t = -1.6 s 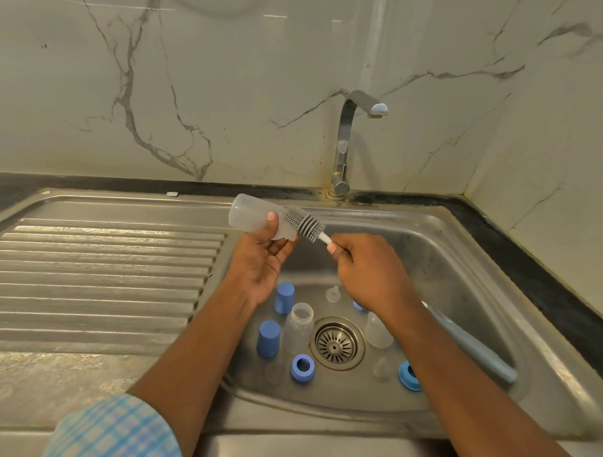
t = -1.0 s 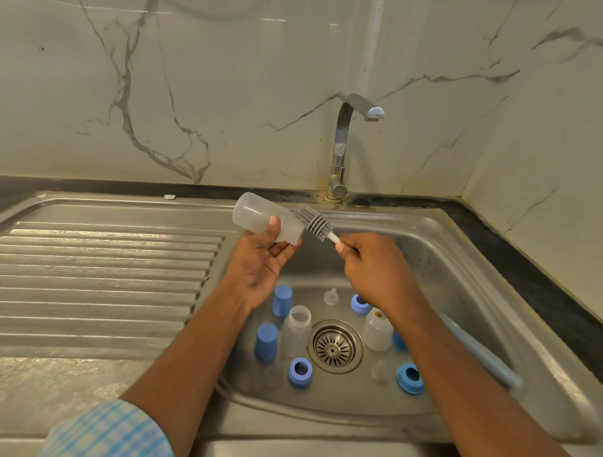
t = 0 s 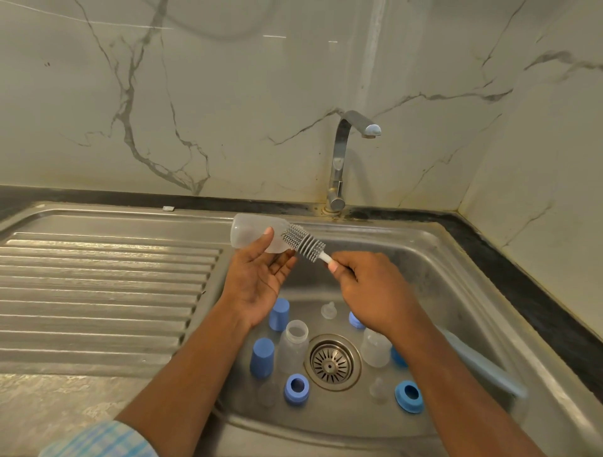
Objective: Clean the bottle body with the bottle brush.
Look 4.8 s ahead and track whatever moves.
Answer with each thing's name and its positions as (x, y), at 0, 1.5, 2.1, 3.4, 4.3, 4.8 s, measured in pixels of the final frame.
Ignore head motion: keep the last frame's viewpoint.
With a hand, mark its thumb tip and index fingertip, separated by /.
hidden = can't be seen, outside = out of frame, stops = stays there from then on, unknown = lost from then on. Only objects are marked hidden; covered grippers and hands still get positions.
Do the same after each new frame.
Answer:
clear plastic baby bottle: (261, 232) (302, 230) (308, 233) (299, 231) (295, 231) (305, 230)
bottle brush with grey bristles and long handle: (307, 244) (305, 244) (337, 220) (327, 225) (335, 224) (337, 220)
left hand: (273, 232)/(282, 231) (305, 255)/(288, 230) (300, 240)/(292, 235) (276, 228)/(297, 236) (268, 224)/(294, 233) (292, 231)/(301, 231)
right hand: (331, 261)/(340, 284) (331, 261)/(334, 280) (353, 242)/(354, 265) (348, 248)/(349, 267) (355, 245)/(354, 260) (357, 242)/(348, 251)

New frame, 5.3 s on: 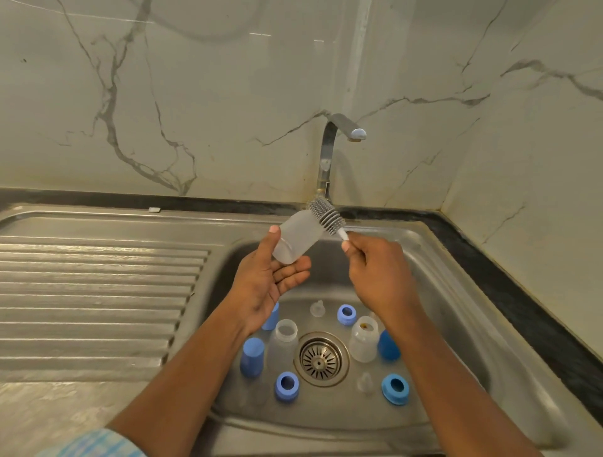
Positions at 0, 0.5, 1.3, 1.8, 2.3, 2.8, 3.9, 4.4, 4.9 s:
clear plastic baby bottle: (299, 235) (286, 226) (286, 225) (283, 230) (296, 225) (287, 231) (303, 239) (286, 247) (283, 251)
bottle brush with grey bristles and long handle: (329, 217) (297, 241) (315, 216) (308, 226) (299, 235) (297, 231) (321, 221) (319, 231) (303, 243)
left hand: (276, 227)/(294, 243) (260, 224)/(289, 241) (258, 224)/(291, 238) (262, 230)/(291, 246) (273, 228)/(291, 236) (261, 225)/(287, 243) (309, 243)/(310, 252) (310, 257)/(285, 230) (302, 264)/(274, 229)
right hand: (345, 240)/(341, 253) (318, 258)/(311, 262) (336, 239)/(330, 243) (331, 247)/(324, 254) (323, 252)/(319, 265) (321, 251)/(317, 261) (344, 243)/(343, 258) (341, 249)/(350, 271) (325, 259)/(318, 272)

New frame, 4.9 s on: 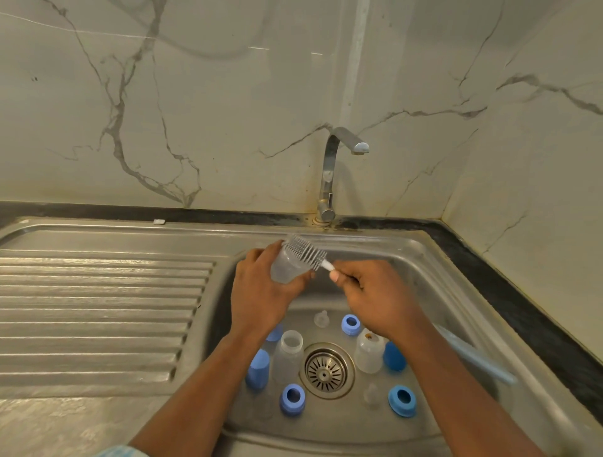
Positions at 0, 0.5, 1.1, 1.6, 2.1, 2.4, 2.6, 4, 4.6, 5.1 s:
clear plastic baby bottle: (288, 262) (282, 265) (296, 264) (284, 256) (298, 261) (280, 260) (295, 264) (278, 250) (282, 255) (304, 277)
bottle brush with grey bristles and long handle: (309, 254) (294, 263) (317, 245) (312, 246) (323, 245) (308, 256) (319, 246) (313, 255) (334, 257) (324, 263)
left hand: (308, 275)/(279, 240) (300, 277)/(277, 244) (314, 277)/(289, 242) (306, 261)/(286, 239) (317, 268)/(298, 248) (305, 266)/(287, 245) (314, 276)/(289, 243) (297, 262)/(284, 240) (278, 267)/(262, 254) (311, 292)/(302, 264)
right hand: (331, 270)/(325, 283) (319, 276)/(316, 286) (337, 264)/(343, 286) (335, 266)/(338, 282) (344, 264)/(355, 286) (331, 271)/(334, 288) (339, 266)/(343, 286) (335, 273)/(333, 287) (355, 274)/(364, 297) (344, 280)/(353, 303)

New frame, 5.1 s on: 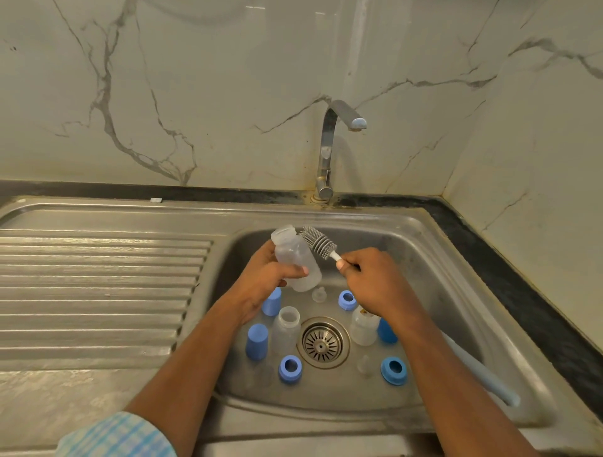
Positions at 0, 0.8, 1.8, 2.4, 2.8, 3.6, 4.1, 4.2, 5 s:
clear plastic baby bottle: (297, 258) (302, 282) (296, 291) stops
clear plastic baby bottle: (285, 331) (285, 331) (285, 331) (286, 291) (282, 275) (301, 252) (267, 247) stops
bottle brush with grey bristles and long handle: (319, 243) (346, 240) (333, 252) (316, 261) (318, 275) (310, 258) (275, 259) (273, 255) (275, 251)
left hand: (306, 271)/(298, 243) (303, 296)/(293, 266) (274, 309)/(276, 289) (295, 301)/(280, 277) (289, 293)/(285, 252) (297, 267)/(277, 237) (267, 239)/(251, 230) (259, 233)/(249, 225) (272, 234)/(280, 239)
right hand: (338, 259)/(346, 282) (364, 258)/(374, 277) (363, 285)/(356, 291) (353, 284)/(348, 276) (357, 295)/(351, 290) (345, 283)/(333, 280) (319, 283)/(319, 294) (325, 285)/(332, 306) (317, 277)/(322, 284)

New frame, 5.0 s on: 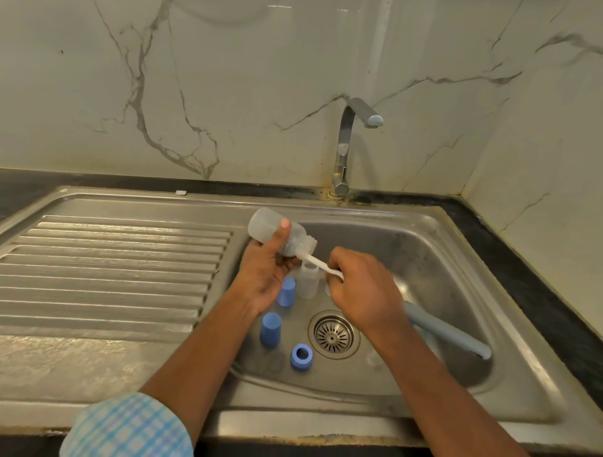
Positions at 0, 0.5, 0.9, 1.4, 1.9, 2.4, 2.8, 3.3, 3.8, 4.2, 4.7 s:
clear plastic baby bottle: (281, 234) (278, 229) (300, 239) (283, 234) (284, 225) (290, 239) (264, 224) (302, 237) (298, 238) (282, 228) (280, 240)
bottle brush with grey bristles and long handle: (290, 241) (294, 251) (303, 243) (288, 242) (298, 241) (297, 247) (292, 252) (304, 241) (307, 243) (295, 246) (287, 252)
left hand: (288, 225)/(295, 231) (276, 220)/(267, 206) (289, 225)/(292, 218) (277, 232)/(258, 221) (279, 236)/(272, 209) (297, 233)/(271, 226) (265, 215)/(257, 204) (294, 239)/(287, 216) (297, 230)/(283, 227) (272, 220)/(273, 207) (276, 210)/(275, 215)
right hand: (329, 268)/(334, 274) (335, 281)/(344, 300) (328, 265)/(334, 286) (327, 268)/(330, 270) (338, 271)/(337, 289) (326, 266)/(332, 270) (334, 279)/(340, 299) (329, 262)/(329, 285) (342, 254)/(341, 256) (340, 270)/(339, 291) (332, 277)/(330, 276)

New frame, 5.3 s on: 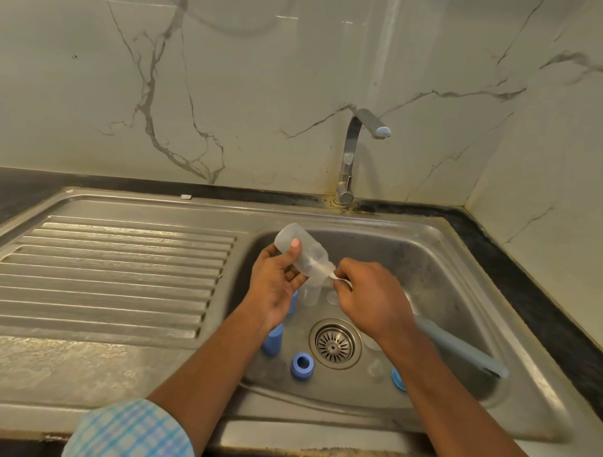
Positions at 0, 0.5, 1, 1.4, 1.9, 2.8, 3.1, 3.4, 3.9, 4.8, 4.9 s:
clear plastic baby bottle: (304, 253) (290, 234) (282, 242) (309, 246) (294, 247) (268, 238) (277, 243) (269, 242) (279, 245) (286, 239) (283, 236)
bottle brush with grey bristles and long handle: (302, 253) (308, 258) (302, 253) (309, 248) (300, 255) (303, 259) (318, 246) (306, 260) (323, 249) (330, 243) (329, 242)
left hand: (299, 241)/(296, 243) (275, 229)/(271, 214) (286, 231)/(267, 229) (306, 247)/(296, 231) (306, 243)/(294, 233) (284, 230)/(272, 230) (290, 231)/(279, 234) (285, 233)/(272, 236) (293, 234)/(281, 235) (294, 236)/(291, 230) (290, 235)/(288, 229)
right hand: (335, 276)/(338, 281) (341, 283)/(344, 302) (348, 272)/(348, 268) (340, 262)/(342, 266) (330, 278)/(338, 279) (328, 272)/(324, 274) (340, 262)/(337, 267) (331, 272)/(337, 288) (344, 267)/(351, 287) (351, 261)/(364, 284) (349, 261)/(362, 285)

